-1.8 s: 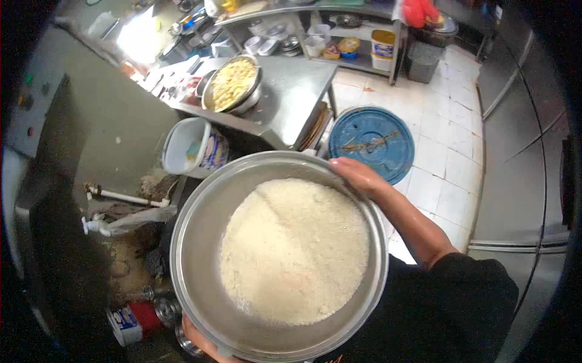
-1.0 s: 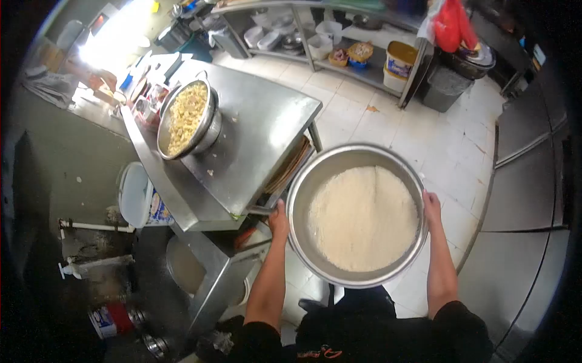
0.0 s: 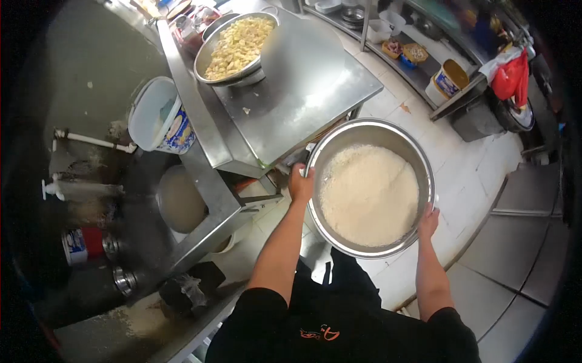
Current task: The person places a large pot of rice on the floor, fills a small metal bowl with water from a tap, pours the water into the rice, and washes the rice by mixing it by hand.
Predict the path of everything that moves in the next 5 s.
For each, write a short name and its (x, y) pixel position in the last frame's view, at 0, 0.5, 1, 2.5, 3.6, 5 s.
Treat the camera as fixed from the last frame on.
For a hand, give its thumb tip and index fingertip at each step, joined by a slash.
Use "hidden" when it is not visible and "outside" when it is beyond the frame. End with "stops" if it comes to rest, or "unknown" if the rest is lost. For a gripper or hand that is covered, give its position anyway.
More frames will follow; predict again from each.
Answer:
small metal bowl: (125, 280) (125, 280) (118, 282) (147, 195) stops
left hand: (313, 171)/(301, 167) (248, 250)/(249, 253) (121, 272)/(126, 267) (138, 212)/(146, 210) (135, 215)/(144, 212) (133, 214)/(141, 211)
right hand: (429, 205)/(431, 210) (395, 205)/(400, 206) (46, 211)/(44, 195) (177, 217)/(178, 214) (196, 222)/(201, 220) (186, 230)/(192, 224)

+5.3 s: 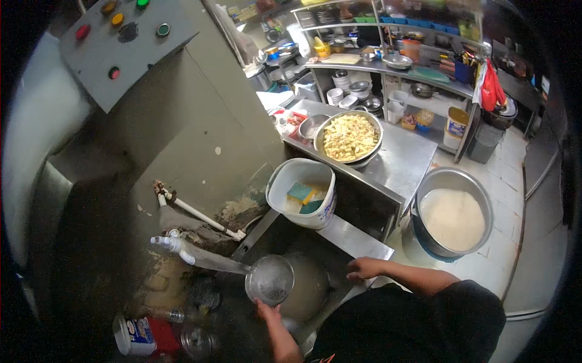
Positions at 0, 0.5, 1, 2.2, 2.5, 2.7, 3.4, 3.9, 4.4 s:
left hand: (255, 297)/(260, 296) (253, 295)/(257, 292) (158, 265)/(143, 252) (259, 296)/(268, 295) (260, 298)/(267, 292) (261, 300)/(270, 295) stops
right hand: (348, 277)/(348, 268) (288, 278)/(286, 276) (289, 282)/(284, 285) (286, 277)/(283, 275) (286, 271)/(288, 271) (289, 267)/(291, 265) (311, 267)/(311, 265) (390, 264)/(389, 261) (462, 329)/(465, 325)

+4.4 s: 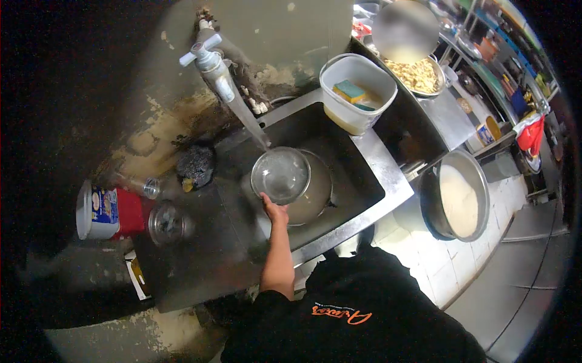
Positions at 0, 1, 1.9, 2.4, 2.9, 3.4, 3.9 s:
small metal bowl: (281, 176) (286, 174) (434, 203) (492, 201) (500, 184) (302, 187) (286, 176)
left hand: (262, 194)/(267, 190) (272, 200)/(275, 191) (423, 205)/(419, 203) (489, 196)/(488, 182) (483, 193)/(491, 177) (293, 205)/(296, 198) (276, 199)/(281, 190)
right hand: (420, 308)/(424, 305) (450, 274)/(446, 277) (467, 195)/(458, 191) (473, 217)/(469, 216) (471, 220)/(468, 221) (472, 237)/(475, 236) (453, 272)/(454, 274)

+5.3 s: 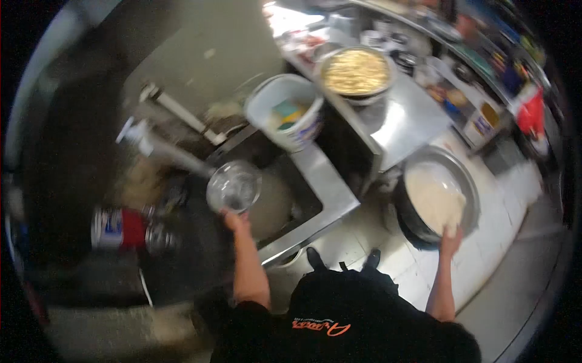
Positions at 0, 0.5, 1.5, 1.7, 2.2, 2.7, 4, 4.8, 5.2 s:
large metal pot of rice: (438, 193) (438, 193) (430, 200) (434, 204) (433, 216) (430, 225) (440, 213) (447, 201) (456, 191)
small metal bowl: (235, 188) (189, 233) (176, 244) stops
round blue plastic lid: hidden hidden hidden hidden hidden hidden (431, 165) (460, 151) (455, 156)
left hand: (221, 208)/(229, 204) (197, 236)/(195, 234) (407, 186)/(400, 189) (408, 192)/(404, 197) (405, 200)/(399, 209) (448, 144)/(444, 143) (420, 164)/(416, 160) (463, 159)/(458, 153) (463, 159)/(458, 152)
right hand: (446, 227)/(458, 223) (437, 251)/(444, 249) (471, 176)/(473, 185) (479, 181)/(479, 191) (477, 197)/(481, 204) (478, 208)/(482, 210) (484, 192)/(489, 195) (485, 193)/(488, 197) (460, 172)/(457, 173)

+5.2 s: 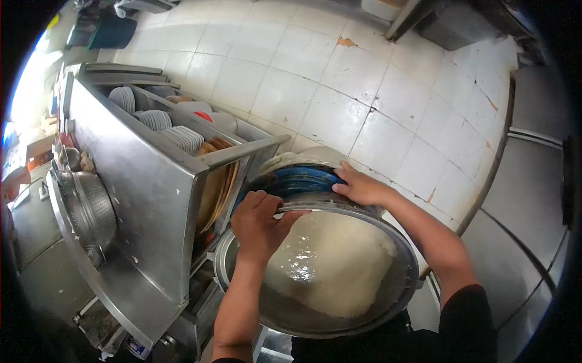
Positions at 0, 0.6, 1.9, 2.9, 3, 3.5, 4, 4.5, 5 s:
large metal pot of rice: (316, 270) (316, 274) (305, 260) stops
small metal bowl: (165, 340) (165, 340) (165, 340) (148, 317) (145, 314) (141, 313) (134, 313) (135, 309) (140, 306)
left hand: (303, 214)/(278, 208) (294, 220)/(270, 213) (184, 355)/(188, 355) (155, 326)/(157, 321) (154, 324)/(155, 318) (150, 320)/(152, 315) (141, 314)/(143, 310) (141, 311)/(144, 307) (150, 316)/(152, 312)
right hand: (341, 182)/(340, 172) (350, 190)/(359, 192) outside outside (262, 362)/(270, 357) (317, 334)/(323, 336) (300, 338)/(306, 335) (296, 334)/(302, 334) (292, 340)/(297, 338)

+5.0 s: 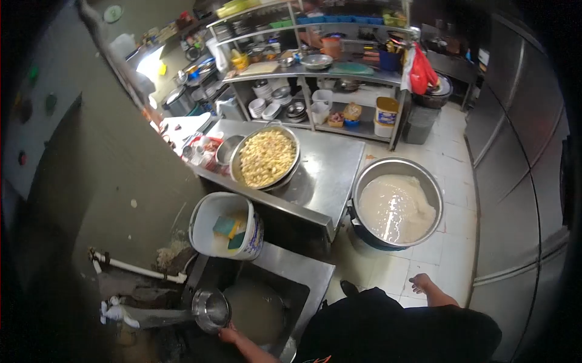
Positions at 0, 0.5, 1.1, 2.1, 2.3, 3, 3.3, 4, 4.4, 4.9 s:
left hand: (218, 327)/(221, 327) (222, 330)/(223, 328) (226, 327)/(226, 327) (227, 327)/(226, 327) (226, 327)/(227, 326) (229, 326)/(229, 325) (231, 325)/(231, 323) (226, 327)/(227, 326) (228, 328)/(228, 327) (232, 329)/(232, 328)

